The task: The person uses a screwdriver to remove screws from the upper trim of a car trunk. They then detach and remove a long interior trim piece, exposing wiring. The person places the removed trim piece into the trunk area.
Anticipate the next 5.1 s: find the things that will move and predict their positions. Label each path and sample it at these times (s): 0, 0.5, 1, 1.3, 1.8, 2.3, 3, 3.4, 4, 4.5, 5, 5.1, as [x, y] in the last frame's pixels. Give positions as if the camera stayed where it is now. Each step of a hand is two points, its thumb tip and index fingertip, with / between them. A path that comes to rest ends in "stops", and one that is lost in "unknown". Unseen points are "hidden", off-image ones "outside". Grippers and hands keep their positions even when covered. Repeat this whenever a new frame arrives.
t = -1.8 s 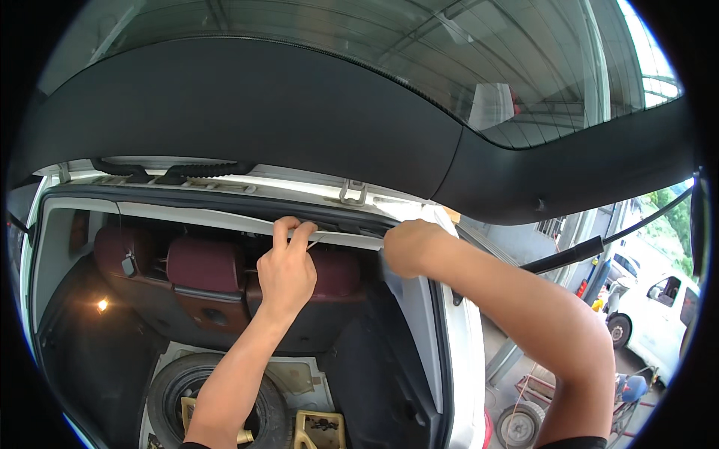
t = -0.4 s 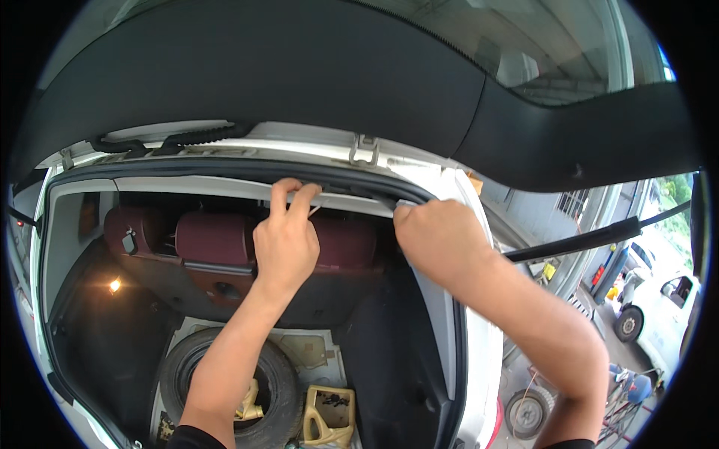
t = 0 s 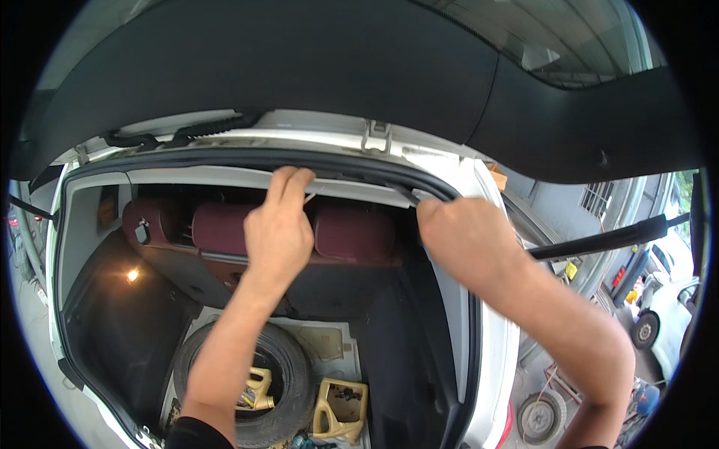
long gray plastic trim panel: [267, 180] [261, 182] [251, 179] [249, 179] [250, 168] [268, 158] [248, 174] [247, 179] [252, 179] [239, 178] [231, 190] [233, 190]
forked metal pry tool: [416, 198] [388, 189] [379, 188] [378, 188] [405, 180] [411, 173] [424, 203] [431, 222] [322, 172] [286, 194] [283, 248] [280, 260]
blue-handled screwdriver: [309, 199] [313, 203] [317, 198] [328, 189] [349, 175] [347, 155] [331, 193] [303, 176] hidden hidden [268, 220] [240, 229]
left hand: [290, 210]/[309, 178] [298, 207]/[311, 180] [304, 202]/[312, 178] [309, 196]/[315, 174] [326, 193]/[329, 182] [335, 176]/[332, 176] [301, 198]/[315, 174] [284, 190]/[298, 176] [303, 190]/[311, 177] [257, 189]/[268, 172] [247, 210]/[255, 192] [224, 218]/[233, 194]
right hand: [447, 230]/[445, 225] [412, 217]/[413, 213] [398, 210]/[407, 217] [403, 222]/[405, 224] [428, 213]/[433, 211] [431, 182]/[442, 182] [431, 214]/[434, 210] [467, 265]/[464, 256] [344, 206]/[345, 176] [340, 191]/[332, 180] [327, 220]/[322, 200] [331, 228]/[325, 205]

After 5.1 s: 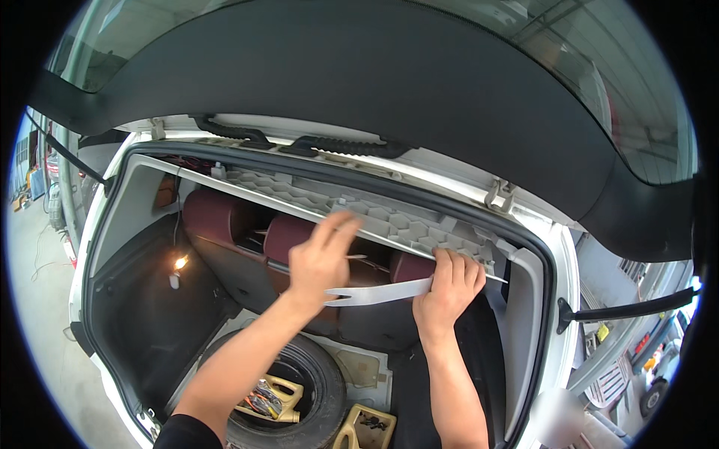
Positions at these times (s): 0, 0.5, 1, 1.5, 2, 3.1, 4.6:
long gray plastic trim panel: [346, 214] [341, 216] [335, 202] [288, 204] [208, 177] [209, 182] [213, 180]
forked metal pry tool: [384, 293] [381, 287] [393, 255] [209, 250] [191, 198] [197, 199] [158, 180]
blue-handled screwdriver: [354, 257] [262, 196] [240, 431] [177, 313] [154, 178] [162, 171] [154, 167]
left hand: [335, 242]/[355, 220] [258, 198]/[267, 185] [236, 439]/[238, 430] [138, 386]/[138, 376] [149, 187]/[151, 167] [162, 172]/[159, 164] [154, 168]/[152, 161]
right hand: [439, 270]/[441, 249] [437, 266]/[439, 242] [438, 255]/[439, 227] [253, 224]/[247, 197] [218, 186]/[215, 163] [223, 193]/[223, 194] [158, 213]/[172, 213]

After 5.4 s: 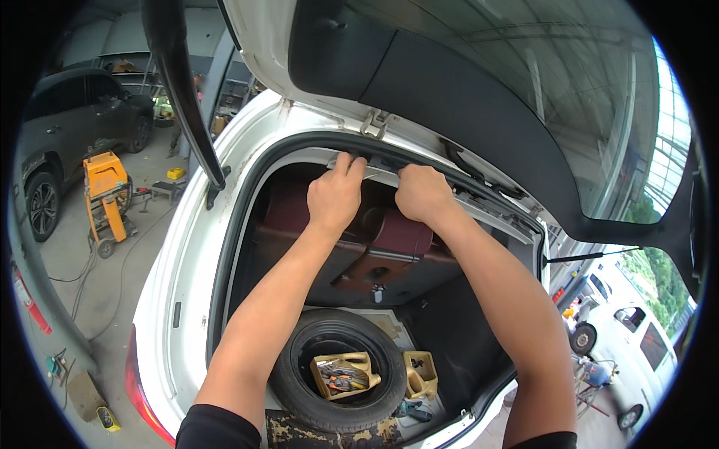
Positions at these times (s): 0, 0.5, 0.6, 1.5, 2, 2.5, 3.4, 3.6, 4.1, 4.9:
long gray plastic trim panel: [449, 196] [387, 179] [389, 181] [453, 201] [451, 205] [453, 204] [420, 238] [405, 249] [399, 272] [368, 326]
forked metal pry tool: [389, 168] [387, 172] [389, 171] [497, 222] [482, 217] [397, 169] [381, 185] [368, 210] [344, 278] [335, 346]
blue-handled screwdriver: [366, 177] [376, 177] [378, 179] [373, 182] [376, 182] [380, 185] [327, 206] [323, 224] [303, 296] [298, 349]
left hand: [355, 174]/[361, 163] [361, 176]/[363, 164] [361, 178]/[363, 165] [362, 177]/[368, 161] [375, 185]/[377, 171] [369, 190]/[376, 171] [343, 177]/[335, 171] [335, 202]/[328, 186] [312, 272]/[313, 254] [306, 336]/[304, 305]
right hand: [408, 192]/[408, 190] [415, 196]/[415, 200] [418, 194]/[417, 195] [508, 246]/[507, 247] [496, 242]/[495, 242] [423, 208]/[420, 187] [384, 215]/[388, 214] [372, 239]/[376, 237] [367, 284]/[369, 281] [359, 351]/[360, 339]

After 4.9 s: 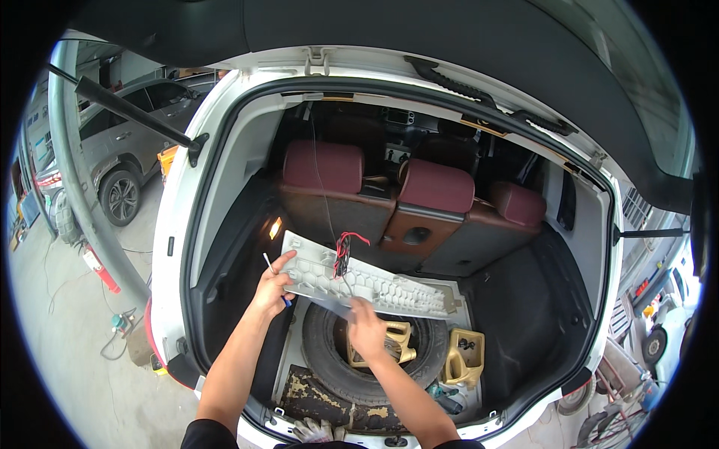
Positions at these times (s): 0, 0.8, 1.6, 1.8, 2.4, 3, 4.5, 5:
long gray plastic trim panel: [365, 285] [353, 310] [373, 366] [374, 367] [378, 366] [374, 365] [381, 335] [381, 335]
forked metal pry tool: [326, 301] [398, 261] [333, 259] [335, 265] [335, 283] [419, 383] [364, 356] [397, 405]
blue-handled screwdriver: [283, 295] [268, 335] hidden hidden [281, 419] [282, 408] [265, 409] [303, 413]
red and black wire bundle: [344, 254] [340, 261] [297, 253] [313, 250] [318, 233] stops
left hand: [292, 284]/[297, 254] [275, 326]/[279, 307] [315, 419]/[316, 406] [314, 419]/[315, 408] [315, 423]/[319, 415] [312, 413]/[316, 410] [280, 416]/[286, 414] [312, 424]/[315, 422]
right hand: [354, 311]/[355, 298] [375, 298]/[370, 304] [311, 284]/[305, 287] [313, 289]/[307, 291] [319, 303]/[312, 301] [400, 389]/[396, 392] [359, 354]/[358, 359] [388, 414]/[384, 419]

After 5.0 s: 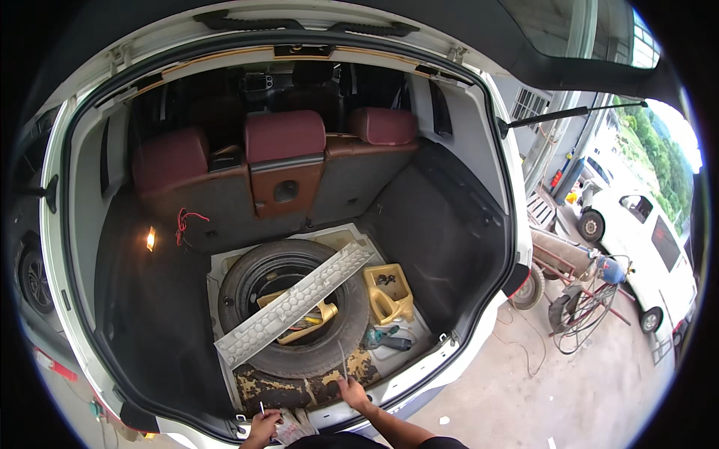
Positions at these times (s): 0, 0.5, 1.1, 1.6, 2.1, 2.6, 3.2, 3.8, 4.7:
forked metal pry tool: [344, 365] [372, 395] [413, 373] [405, 370] [406, 393] [389, 384] [386, 370] [348, 345] [200, 144]
blue-handled screwdriver: [263, 410] [287, 427] [363, 437] outside [334, 448] [322, 429] [134, 127] [130, 110] [132, 133]
left hand: [277, 417]/[279, 414] [296, 433]/[302, 429] [371, 443]/[371, 440] outside outside [326, 428]/[324, 431] [120, 145]/[116, 123] [120, 124]/[118, 103] [117, 106]/[121, 104]
right hand: [339, 377]/[340, 383] [371, 411]/[371, 416] [419, 389]/[420, 392] [418, 385]/[418, 386] [418, 404]/[419, 401] [403, 398]/[401, 395] [397, 382]/[403, 382] [361, 354]/[370, 356] [233, 162]/[226, 156]

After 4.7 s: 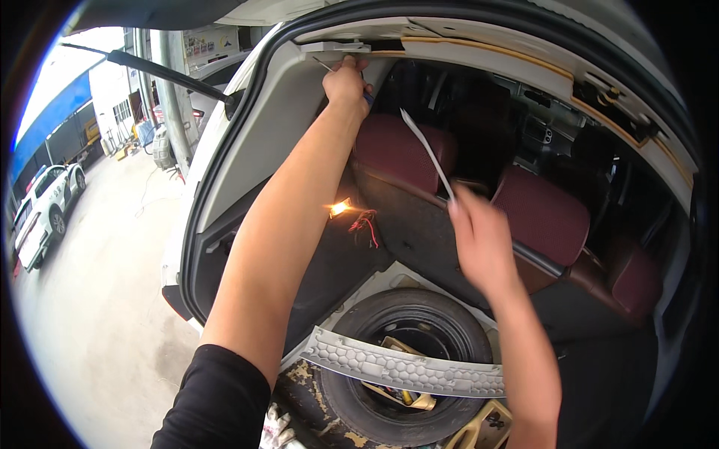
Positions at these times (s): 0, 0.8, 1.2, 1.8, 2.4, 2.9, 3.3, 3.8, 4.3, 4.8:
forked metal pry tool: [430, 157] [391, 72] [392, 62] [402, 64] [377, 77] [408, 429] outside outside outside outside
blue-handled screwdriver: [362, 93] [347, 69] [381, 87] [382, 87] [382, 101] [317, 377] [328, 448] outside outside outside
left hand: [350, 55]/[358, 56] [361, 55]/[372, 56] [360, 57]/[367, 55] [359, 55]/[367, 53] [361, 69]/[369, 73] [331, 379]/[333, 391] outside outside outside outside
right hand: [457, 210]/[456, 195] [416, 90]/[424, 99] [425, 74]/[430, 69] [425, 79]/[435, 81] [419, 89]/[424, 90] outside outside outside outside outside

